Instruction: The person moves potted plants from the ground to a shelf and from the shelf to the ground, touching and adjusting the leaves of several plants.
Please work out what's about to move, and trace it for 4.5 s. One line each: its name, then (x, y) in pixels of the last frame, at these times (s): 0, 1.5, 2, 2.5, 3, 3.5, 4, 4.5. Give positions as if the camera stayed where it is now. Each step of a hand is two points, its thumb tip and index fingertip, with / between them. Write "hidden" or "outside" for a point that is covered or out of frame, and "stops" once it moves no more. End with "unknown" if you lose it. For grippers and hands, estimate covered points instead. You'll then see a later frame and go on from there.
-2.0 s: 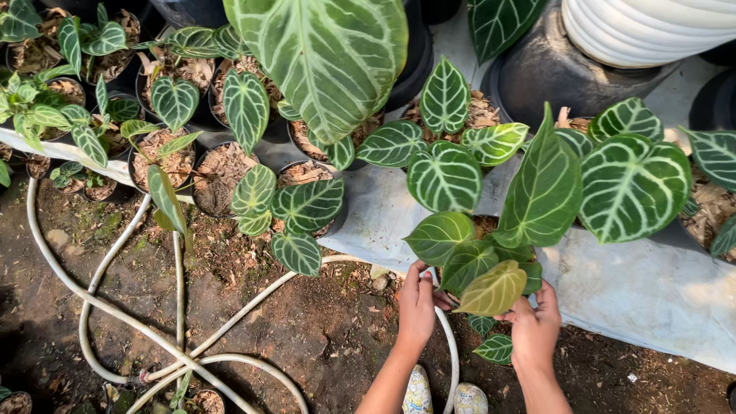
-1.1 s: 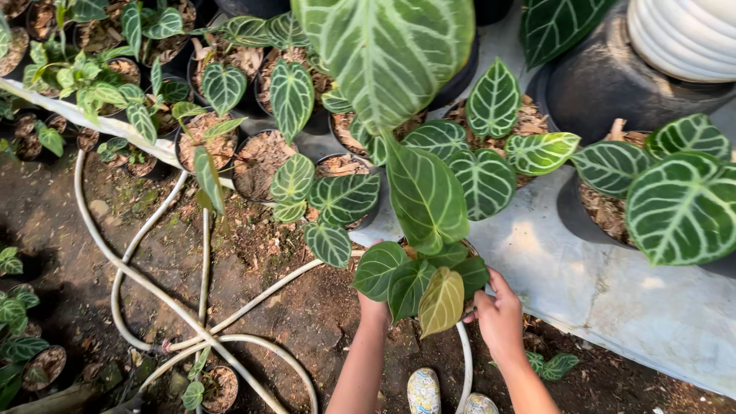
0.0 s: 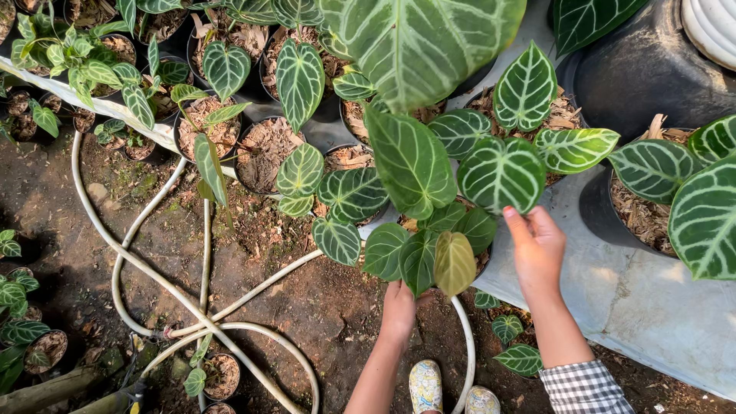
potted anthurium with a yellow-bronze leaf: (439, 239) (447, 225) (442, 228) (441, 227) (435, 226) (428, 216) (429, 206) (429, 206)
left hand: (408, 273)/(418, 267) (414, 246)/(418, 234) (416, 246)/(421, 234) (409, 246)/(409, 233) (412, 250)/(405, 238) (397, 237)/(390, 226) (380, 222)/(357, 220) (389, 228)/(365, 216)
right hand: (508, 213)/(509, 207) (477, 255)/(492, 241) (481, 255)/(497, 239) (474, 254)/(491, 238) (476, 247)/(488, 230) (453, 243)/(466, 226) (452, 255)/(468, 241) (450, 253)/(467, 240)

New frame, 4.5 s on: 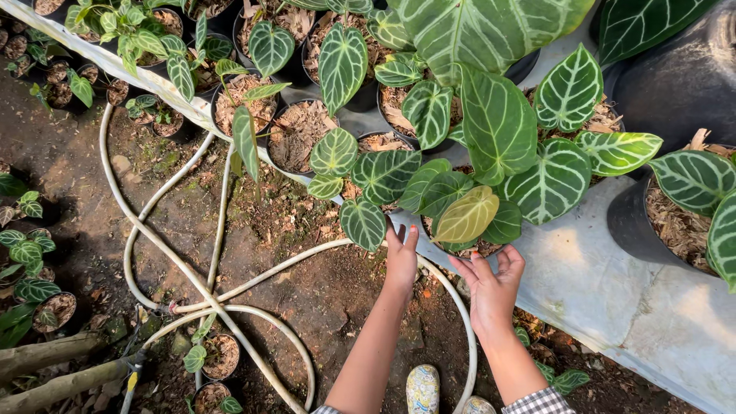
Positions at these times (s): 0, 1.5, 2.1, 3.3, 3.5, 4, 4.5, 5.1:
left hand: (414, 226)/(389, 213) (433, 301)/(431, 272) (471, 237)/(473, 216) (434, 261)/(431, 250) (439, 266)/(437, 253) (478, 291)/(484, 271) (559, 354)/(566, 335) (553, 402)/(561, 388)
right hand: (478, 255)/(496, 244) (585, 290)/(574, 269) (556, 169)/(560, 165) (548, 191)/(540, 185) (558, 239)/(548, 225) (649, 342)/(640, 316) outside outside

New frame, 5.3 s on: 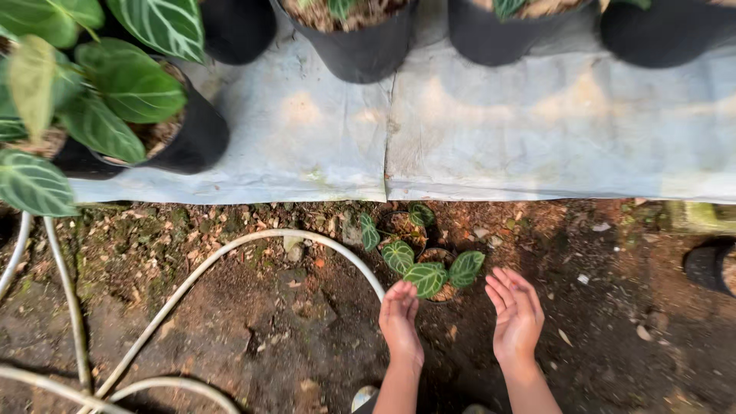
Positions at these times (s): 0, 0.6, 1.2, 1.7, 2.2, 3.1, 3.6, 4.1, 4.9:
potted anthurium with two large veined leaves: (439, 275) (443, 274) (451, 269) (452, 273) (453, 271) (462, 269) (459, 273) (460, 276) (466, 267)
left hand: (395, 298)/(403, 287) (412, 288)/(413, 283) (425, 275)/(420, 265) (443, 292)/(437, 275) (459, 302)/(445, 279) (429, 278)/(430, 270) (435, 277)/(432, 270) (435, 277)/(430, 266) (437, 264)/(430, 255)
right hand: (518, 287)/(509, 273) (480, 284)/(481, 280) (468, 289)/(471, 282) (475, 284)/(477, 277) (472, 288)/(472, 283) (487, 283)/(481, 280) (482, 281)/(478, 280) (485, 283)/(480, 280) (492, 273)/(487, 274)

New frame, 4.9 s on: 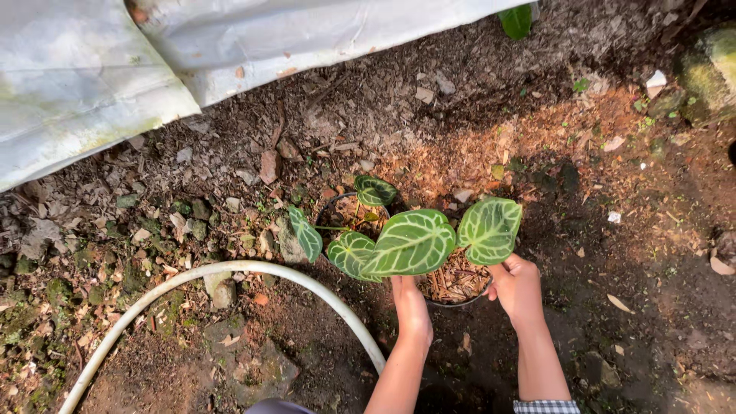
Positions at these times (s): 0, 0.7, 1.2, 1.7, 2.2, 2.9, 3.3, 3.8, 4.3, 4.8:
potted anthurium with two large veined leaves: (451, 260) (437, 256) (425, 304) hidden hidden outside outside outside outside outside
left hand: (406, 264)/(396, 256) (390, 270)/(388, 256) (323, 338)/(329, 308) outside/(110, 354) outside/(21, 287) outside outside outside outside outside
right hand: (488, 257)/(481, 260) (505, 245)/(488, 233) (571, 281)/(533, 260) (505, 298)/(443, 257) (273, 120)/(261, 168) (96, 33)/(104, 45) (53, 2)/(59, 7) outside outside outside

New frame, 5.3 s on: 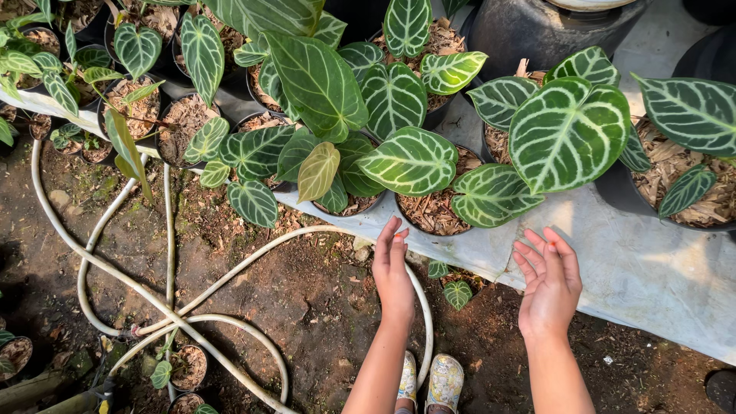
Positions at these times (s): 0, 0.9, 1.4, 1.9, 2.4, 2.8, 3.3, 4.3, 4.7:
small potted anthurium with three leaves: (452, 282) (452, 282) (452, 282) (452, 282) (464, 300) (473, 313) (476, 315) (479, 324) (479, 316)
left hand: (397, 238)/(395, 218) (390, 289)/(403, 277) (426, 294)/(438, 286) (420, 296)/(425, 291) (429, 288)/(431, 280) (444, 293)/(447, 286) (447, 294)/(449, 287) (462, 297)/(466, 292) (457, 289)/(461, 286)
right hand: (552, 247)/(546, 231) (531, 349)/(531, 330) (530, 349)/(530, 336) (498, 319)/(500, 312) (474, 315)/(483, 310) (484, 335)/(492, 332) (494, 338)/(497, 338) (486, 334)/(489, 324) (485, 334)/(495, 331)

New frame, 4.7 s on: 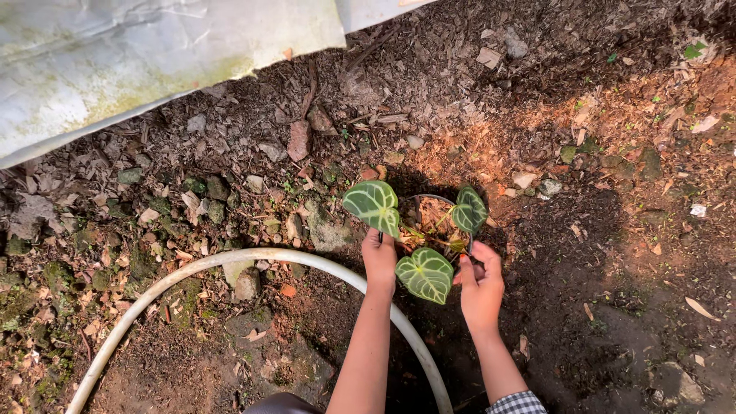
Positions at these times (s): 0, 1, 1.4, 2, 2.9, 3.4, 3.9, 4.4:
left hand: (391, 227)/(395, 219) (399, 224)/(387, 212) (401, 239)/(387, 223) (392, 252)/(385, 248) (407, 216)/(411, 205) (406, 217)/(415, 205) (411, 213)/(421, 204) (398, 212)/(401, 199)
right hand: (465, 259)/(474, 245) (458, 249)/(465, 241) (442, 248)/(463, 235) (456, 253)/(457, 254) stops

